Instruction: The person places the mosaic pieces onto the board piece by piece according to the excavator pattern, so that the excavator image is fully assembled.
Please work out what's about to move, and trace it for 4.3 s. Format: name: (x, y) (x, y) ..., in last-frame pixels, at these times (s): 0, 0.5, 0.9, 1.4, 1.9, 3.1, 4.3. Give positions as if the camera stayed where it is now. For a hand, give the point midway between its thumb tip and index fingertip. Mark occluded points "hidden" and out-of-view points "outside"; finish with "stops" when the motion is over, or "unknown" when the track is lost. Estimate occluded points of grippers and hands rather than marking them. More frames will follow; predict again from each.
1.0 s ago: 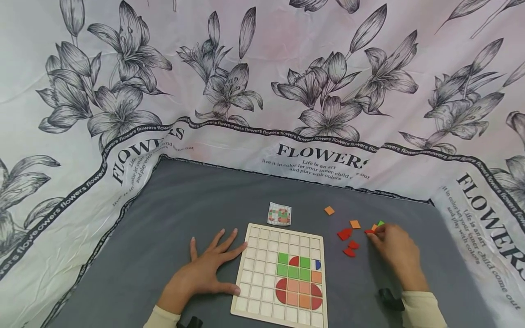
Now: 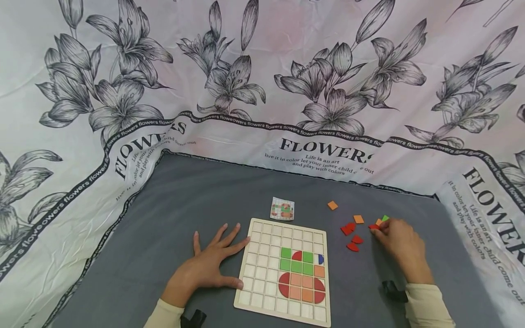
red quarter-circle mosaic piece: (373, 227) (373, 226) (372, 226) (352, 225) (331, 227) (292, 237) (285, 241)
right hand: (380, 232) (378, 230) (376, 230) (358, 229) (338, 231) (298, 240) (293, 242)

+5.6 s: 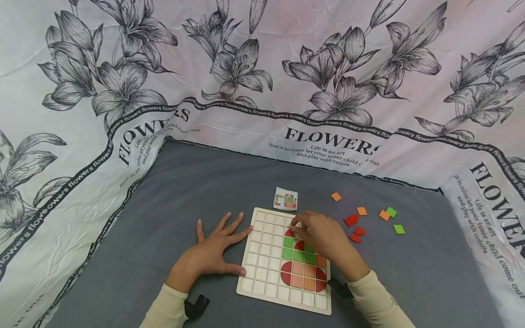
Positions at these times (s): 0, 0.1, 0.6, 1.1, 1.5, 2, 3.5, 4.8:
right hand: (296, 230) (299, 227) (312, 218) (332, 211) (348, 205) (360, 206) (364, 210) (359, 215)

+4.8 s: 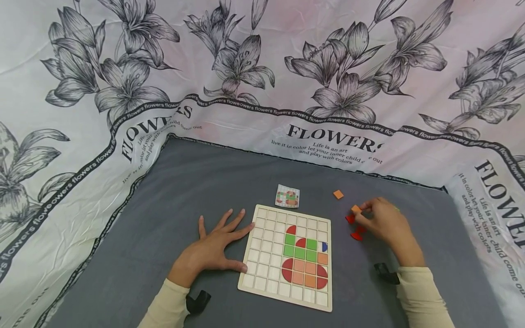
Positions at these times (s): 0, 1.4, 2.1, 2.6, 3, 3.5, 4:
orange square mosaic piece: (356, 210) (313, 224) (302, 230) stops
right hand: (361, 214) (318, 227) (307, 232) stops

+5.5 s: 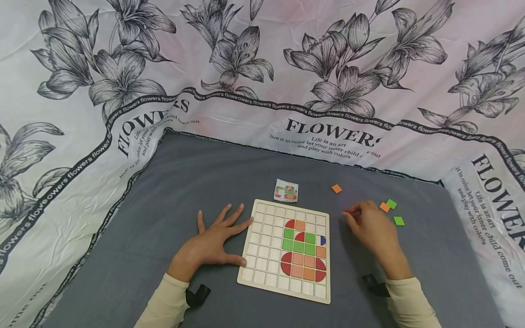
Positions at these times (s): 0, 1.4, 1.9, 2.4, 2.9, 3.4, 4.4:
red quarter-circle mosaic piece: (348, 213) (348, 213) (347, 211) (342, 215) (330, 219) (319, 222) (312, 224)
right hand: (350, 214) (351, 214) (349, 212) (345, 218) (332, 222) (321, 226) (315, 226)

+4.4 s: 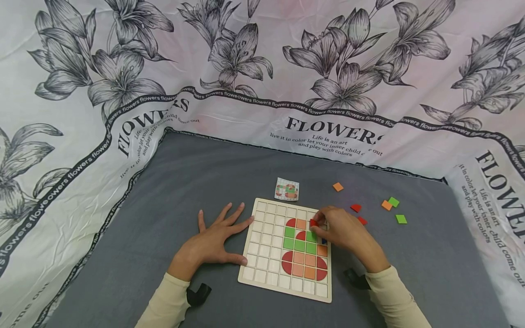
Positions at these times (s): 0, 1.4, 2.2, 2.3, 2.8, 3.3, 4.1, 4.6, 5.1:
right hand: (316, 225) (316, 227) (325, 220) (328, 217) (340, 203) (343, 196) (344, 190) (342, 190) (338, 188)

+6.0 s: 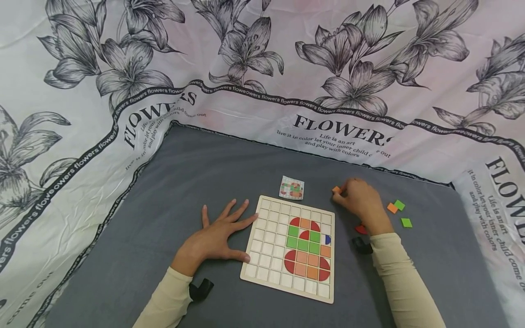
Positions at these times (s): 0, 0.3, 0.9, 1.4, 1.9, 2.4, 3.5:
orange square mosaic piece: (336, 190) (330, 192) (309, 203) (294, 216) (285, 224) (282, 227) (282, 228)
right hand: (341, 194) (336, 195) (316, 207) (301, 219) (293, 227) stops

